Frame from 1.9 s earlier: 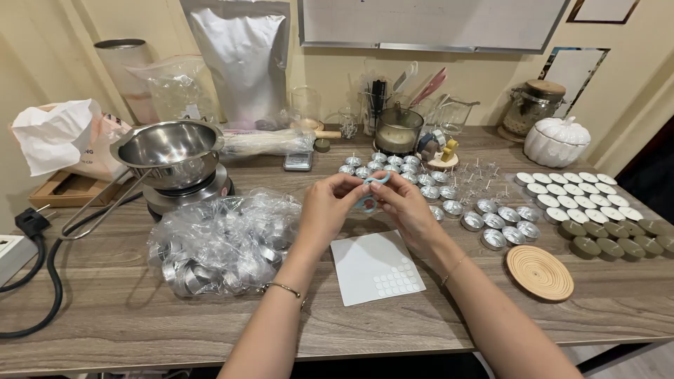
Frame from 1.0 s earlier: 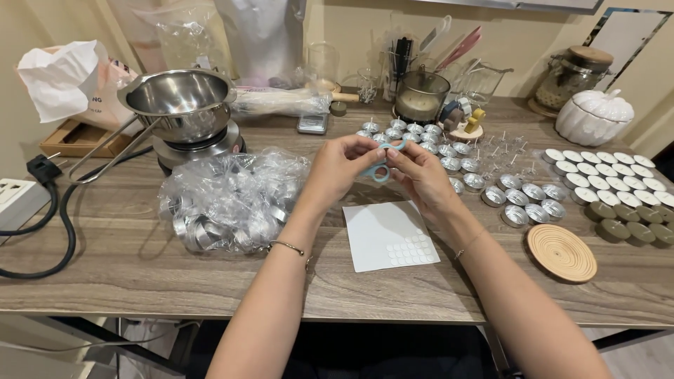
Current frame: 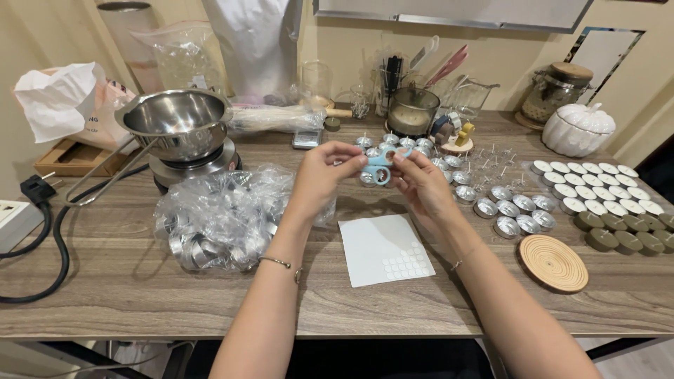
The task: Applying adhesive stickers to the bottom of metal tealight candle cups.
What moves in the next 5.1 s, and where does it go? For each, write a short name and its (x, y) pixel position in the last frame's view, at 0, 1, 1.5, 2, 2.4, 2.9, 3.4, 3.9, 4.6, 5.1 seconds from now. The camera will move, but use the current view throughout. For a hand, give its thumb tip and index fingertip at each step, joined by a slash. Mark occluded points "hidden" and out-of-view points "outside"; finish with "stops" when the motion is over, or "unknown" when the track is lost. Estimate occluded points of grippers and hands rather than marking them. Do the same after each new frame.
small blue scissors: (381, 164) (414, 83) (388, 95) (369, 77) stops
clear plastic bag of metal cups: (230, 219) (230, 219) (230, 219) (230, 219) (195, 220) (196, 232) (212, 235) (193, 234) (164, 243) (159, 236)
metal tealight cup: hidden hidden hidden hidden hidden hidden hidden hidden (172, 221) (201, 167)
left hand: (365, 160)/(363, 152) (309, 180)/(307, 170) (281, 172)/(286, 166) (224, 229)/(221, 222) (202, 229)/(182, 220) (234, 227)/(225, 216) (209, 211)/(186, 195) (221, 227)/(205, 201) (177, 226)/(165, 213) (174, 225)/(162, 216)
right hand: (400, 156)/(394, 157) (422, 78)/(425, 72) (400, 90)/(401, 83) (281, 224)/(253, 220) (279, 209)/(258, 189) (290, 189)/(281, 203) (250, 210)/(249, 202) (226, 219)/(208, 189) (182, 217)/(178, 207) (204, 170)/(206, 165)

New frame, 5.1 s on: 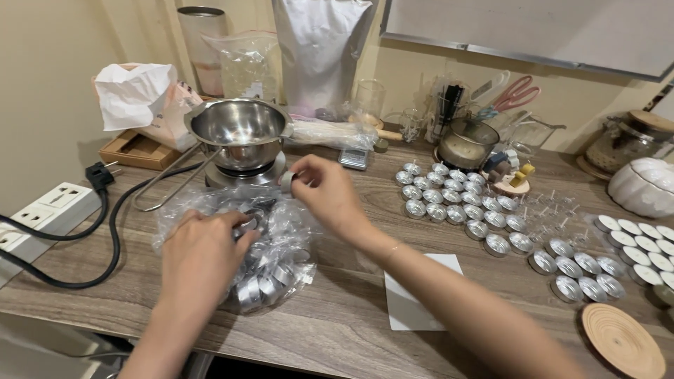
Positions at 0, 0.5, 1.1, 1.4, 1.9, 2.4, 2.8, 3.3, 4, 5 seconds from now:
clear plastic bag of metal cups: (244, 247) (236, 247) (236, 247) (236, 247) (236, 247) (251, 250) (248, 247) (291, 245) (283, 252) (283, 252)
metal tealight cup: (286, 181) (389, 217) (394, 228) (387, 231) (387, 228) stops
metal tealight cup: hidden hidden hidden hidden hidden hidden hidden (326, 223) (374, 223) (411, 222)
left hand: (255, 236)/(243, 224) (390, 255)/(374, 201) (395, 246)/(395, 207) (391, 251)/(382, 209) (395, 251)/(385, 190) (269, 239)/(268, 220) (264, 242)/(248, 229) (329, 243)/(325, 235) (369, 245)/(360, 225) (329, 223)/(314, 209)
right hand: (291, 185)/(291, 179) (396, 221)/(394, 211) (402, 227)/(402, 227) (395, 227)/(397, 229) (397, 223)/(396, 224) (396, 211)/(398, 214) (404, 216)/(404, 216) (385, 231)/(369, 220) (393, 219)/(371, 206) (411, 214)/(406, 211)

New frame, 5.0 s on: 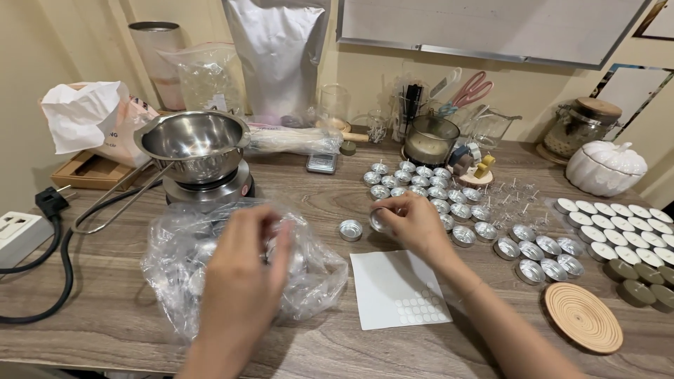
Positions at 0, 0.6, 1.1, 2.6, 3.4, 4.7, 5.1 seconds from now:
metal tealight cup: (380, 220) (369, 227) stops
metal tealight cup: hidden hidden (324, 218) (350, 228) (352, 209) (392, 223) hidden
left hand: (290, 231)/(275, 218) (262, 248)/(252, 231) (323, 223)/(323, 208) (344, 221)/(350, 226) (325, 198)/(359, 210) (256, 239)/(253, 235) (246, 251)/(243, 233)
right hand: (379, 213)/(374, 210) (378, 214)/(375, 212) (340, 250)/(339, 201) (339, 251)/(345, 208) (341, 234)/(350, 194) (388, 238)/(399, 220) (360, 231)/(367, 211)

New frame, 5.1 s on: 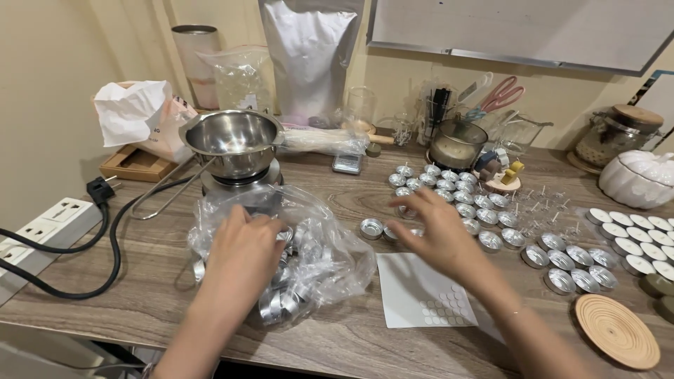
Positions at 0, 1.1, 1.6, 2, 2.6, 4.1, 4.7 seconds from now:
metal tealight cup: hidden (309, 203) (405, 188) (409, 189) (402, 200) stops
left hand: (277, 243)/(274, 225) (310, 198)/(296, 176) (401, 205)/(393, 184) (404, 189)/(397, 179) (396, 202)/(402, 186) (394, 203)/(393, 194) (400, 205)/(399, 194)
right hand: (387, 229)/(393, 210) (378, 224)/(372, 206) (413, 197)/(407, 177) (418, 193)/(412, 176) (409, 203)/(403, 192) (403, 204)/(409, 203) (405, 204)/(413, 203)

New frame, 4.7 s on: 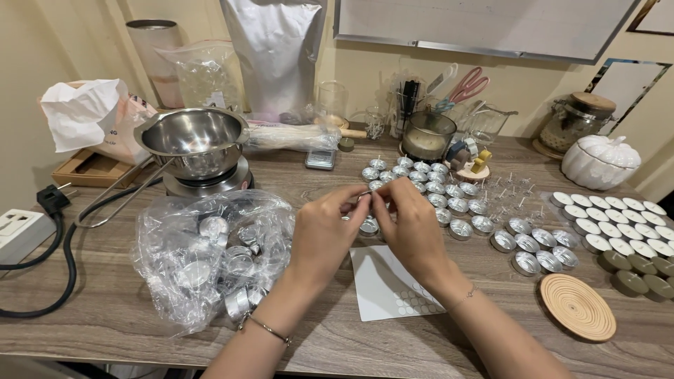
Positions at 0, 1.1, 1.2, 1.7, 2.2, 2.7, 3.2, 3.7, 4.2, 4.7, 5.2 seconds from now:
clear plastic bag of metal cups: (216, 260) (216, 260) (216, 260) (231, 261) (230, 257) stops
metal tealight cup: (370, 198) (402, 196) (417, 215) (411, 231) hidden hidden hidden hidden hidden hidden hidden
metal tealight cup: hidden hidden hidden hidden hidden (250, 205) (361, 208) (368, 203) (372, 204) (371, 196) (363, 201)
left hand: (366, 199)/(366, 189) (366, 194)/(350, 165) (320, 185)/(307, 166) (234, 242)/(216, 250) (246, 246)/(244, 231) (245, 211)/(241, 197) (357, 214)/(357, 204) (360, 207)/(359, 194) (363, 208)/(359, 200) (366, 198)/(362, 189) (363, 200)/(360, 192)
right hand: (373, 198)/(381, 197) (410, 185)/(413, 182) (422, 205)/(424, 200) (415, 227)/(413, 215) (387, 210)/(389, 198) (373, 208)/(371, 198) (367, 209)/(363, 205) (374, 206)/(371, 202) (373, 202)/(373, 189) (372, 205)/(375, 183) (367, 207)/(371, 188)

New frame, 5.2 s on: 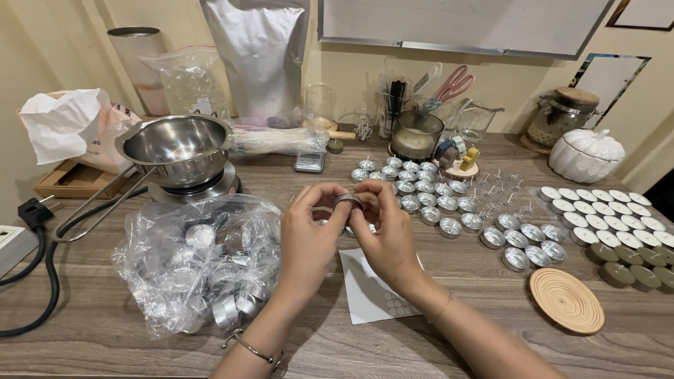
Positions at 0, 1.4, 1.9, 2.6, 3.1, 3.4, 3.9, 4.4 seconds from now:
clear plastic bag of metal cups: (202, 264) (202, 264) (202, 264) (220, 269) (206, 266) (204, 259) (204, 259) (230, 258)
metal tealight cup: (349, 203) (362, 191) (362, 207) (342, 211) (326, 213) stops
metal tealight cup: hidden hidden hidden hidden (232, 235) (282, 219) (311, 218) (343, 186)
left hand: (347, 202)/(345, 194) (350, 206)/(343, 189) (372, 239)/(353, 165) (229, 247)/(226, 243) (242, 250)/(237, 213) (288, 246)/(277, 206) (313, 247)/(301, 207) (257, 251)/(253, 232)
right hand: (353, 209)/(356, 190) (360, 196)/(362, 194) (367, 199)/(367, 199) (311, 193)/(308, 183) (263, 235)/(257, 227) (284, 221)/(283, 205) (308, 228)/(313, 202) (347, 187)/(339, 179)

